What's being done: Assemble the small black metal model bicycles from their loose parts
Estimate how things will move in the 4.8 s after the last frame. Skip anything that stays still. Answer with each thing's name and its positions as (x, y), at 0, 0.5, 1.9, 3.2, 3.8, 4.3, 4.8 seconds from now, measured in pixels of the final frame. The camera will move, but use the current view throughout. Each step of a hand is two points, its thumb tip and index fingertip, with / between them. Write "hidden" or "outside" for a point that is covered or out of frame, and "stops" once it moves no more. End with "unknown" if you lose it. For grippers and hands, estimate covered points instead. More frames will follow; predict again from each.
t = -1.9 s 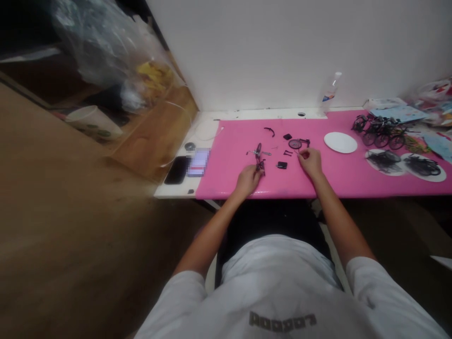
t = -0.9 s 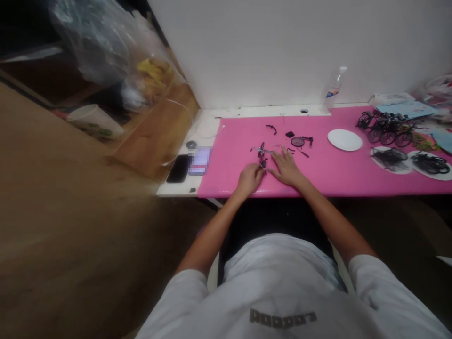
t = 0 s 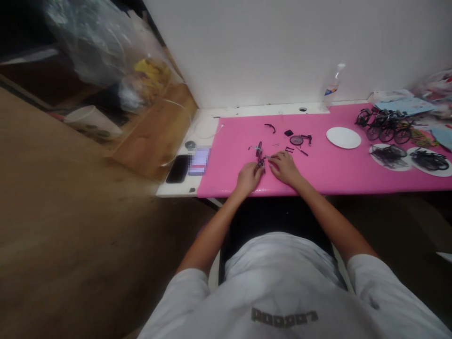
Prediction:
partly assembled black model bicycle: (260, 155) (260, 155) (255, 156) (253, 158) (254, 159) (251, 158) (243, 153)
left hand: (263, 167)/(260, 172) (263, 167)/(260, 172) (261, 166)/(258, 172) (262, 167)/(259, 173) (262, 168)/(260, 173) (258, 163)/(257, 172) (240, 155)/(244, 164)
right hand: (270, 165)/(267, 161) (272, 164)/(268, 162) (268, 166)/(265, 168) (266, 168)/(266, 169) (266, 171)/(267, 168) (297, 141)/(294, 147) (310, 147)/(308, 141)

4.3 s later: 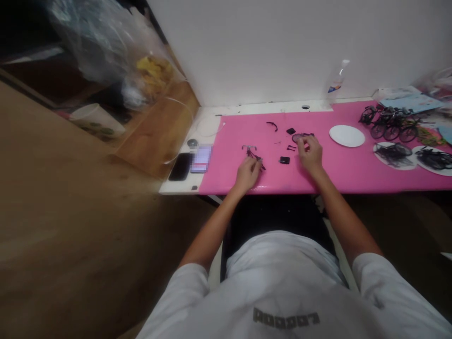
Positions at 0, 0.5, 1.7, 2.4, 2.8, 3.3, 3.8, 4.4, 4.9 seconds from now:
partly assembled black model bicycle: (254, 156) (245, 151) (245, 152) (246, 152) (246, 152) (247, 151) (246, 152) (249, 140) (250, 145)
curved black mudguard piece: (273, 124) (273, 124) (273, 124) (273, 124) (273, 124) (273, 124) (271, 127) (275, 140) (270, 148)
left hand: (261, 161)/(259, 170) (242, 154)/(246, 163) (242, 155)/(245, 163) (243, 155)/(245, 162) (244, 156)/(246, 163) (245, 156)/(247, 164) (245, 155)/(247, 164) (251, 140)/(254, 151) (253, 144)/(256, 154)
right hand: (299, 140)/(296, 145) (312, 146)/(311, 139) (297, 152)/(296, 149) (300, 149)/(298, 145) (282, 139)/(283, 132) (271, 130)/(275, 131) (276, 130)/(273, 129) (281, 140)/(277, 139) (275, 146)/(274, 143)

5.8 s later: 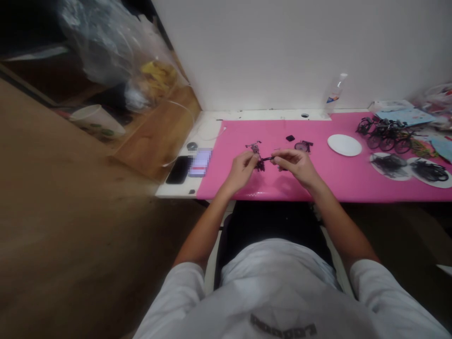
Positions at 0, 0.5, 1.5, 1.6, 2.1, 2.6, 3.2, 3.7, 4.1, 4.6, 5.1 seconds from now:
partly assembled black model bicycle: (257, 157) (262, 162) (262, 160) (261, 160) (261, 159) (261, 158) (261, 158) (261, 157) (262, 155) (264, 154) (266, 153)
curved black mudguard piece: (266, 159) (266, 165) (268, 163) (268, 163) (268, 160) (267, 162) (268, 163) (267, 166) (266, 170) hidden hidden
left hand: (259, 154)/(254, 167) (263, 160)/(259, 171) (260, 160)/(256, 172) (260, 159)/(255, 172) (260, 158)/(255, 171) (261, 158)/(257, 171) (263, 161)/(258, 172) (263, 163)/(260, 173) stops
right hand: (273, 160)/(272, 155) (271, 162)/(268, 160) (270, 165)/(266, 165) (270, 164)/(267, 164) (269, 161)/(270, 159) (269, 162)/(270, 165) (270, 163)/(270, 166) (267, 170)/(267, 170) (268, 174)/(264, 171) (265, 177)/(263, 172) (261, 181)/(261, 176)

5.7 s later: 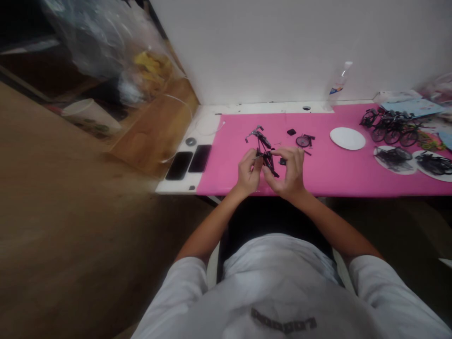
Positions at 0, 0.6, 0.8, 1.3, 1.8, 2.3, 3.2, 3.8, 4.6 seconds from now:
partly assembled black model bicycle: (263, 147) (262, 143) (263, 142) (262, 141) (269, 137) (270, 138) (266, 135) stops
curved black mudguard piece: (272, 169) (267, 167) (268, 167) (265, 167) (259, 165) (256, 161) (252, 154) (251, 154) hidden
small black-handled screwdriver: (308, 153) (308, 153) (308, 153) (308, 153) (308, 153) (308, 153) (308, 153) (308, 153) (286, 143)
left hand: (262, 160)/(259, 169) (262, 156)/(260, 164) (263, 156)/(261, 164) (263, 155)/(264, 157) (263, 156)/(262, 147) (267, 155)/(263, 147) (263, 152)/(259, 145) (263, 150)/(258, 145) (264, 152)/(259, 149)
right hand: (265, 168)/(269, 153) (270, 163)/(261, 153) (272, 162)/(262, 153) (271, 163)/(261, 150) (270, 163)/(261, 147) (265, 164)/(261, 149) (290, 143)/(287, 142) (310, 154)/(309, 154) (291, 145)/(293, 144)

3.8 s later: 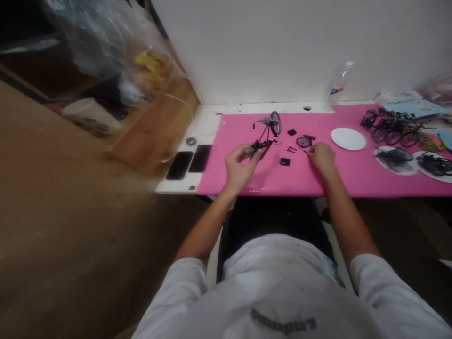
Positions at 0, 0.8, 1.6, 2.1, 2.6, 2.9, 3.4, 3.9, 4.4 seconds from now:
small black-handled screwdriver: (308, 153) (287, 144) (279, 152) (279, 153) (276, 151) (277, 152) (278, 156) (277, 150) (276, 152)
left hand: (263, 151)/(259, 145) (265, 152)/(260, 149) (266, 152)/(261, 151) (266, 152)/(261, 151) (264, 152)/(261, 150) (264, 152)/(261, 151) (269, 155)/(265, 152) (265, 153)/(261, 147) (266, 153)/(259, 152)
right hand: (310, 154)/(310, 154) (292, 145)/(294, 144) (281, 156)/(280, 155) (281, 156)/(280, 155) (282, 156)/(276, 154) (279, 157)/(276, 153) (280, 154)/(285, 166) (278, 156)/(275, 151) (277, 159)/(273, 153)

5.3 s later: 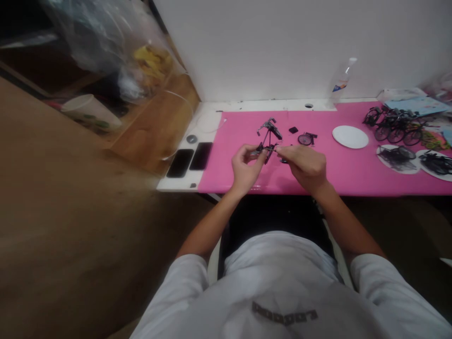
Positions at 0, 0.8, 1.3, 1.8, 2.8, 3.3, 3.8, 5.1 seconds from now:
right hand: (282, 155)/(273, 152) (280, 152)/(285, 164) (274, 155)/(276, 155) (273, 156)/(275, 153) (273, 155)/(274, 152) (274, 151)/(270, 165) (272, 153)/(268, 163) (274, 155)/(269, 165)

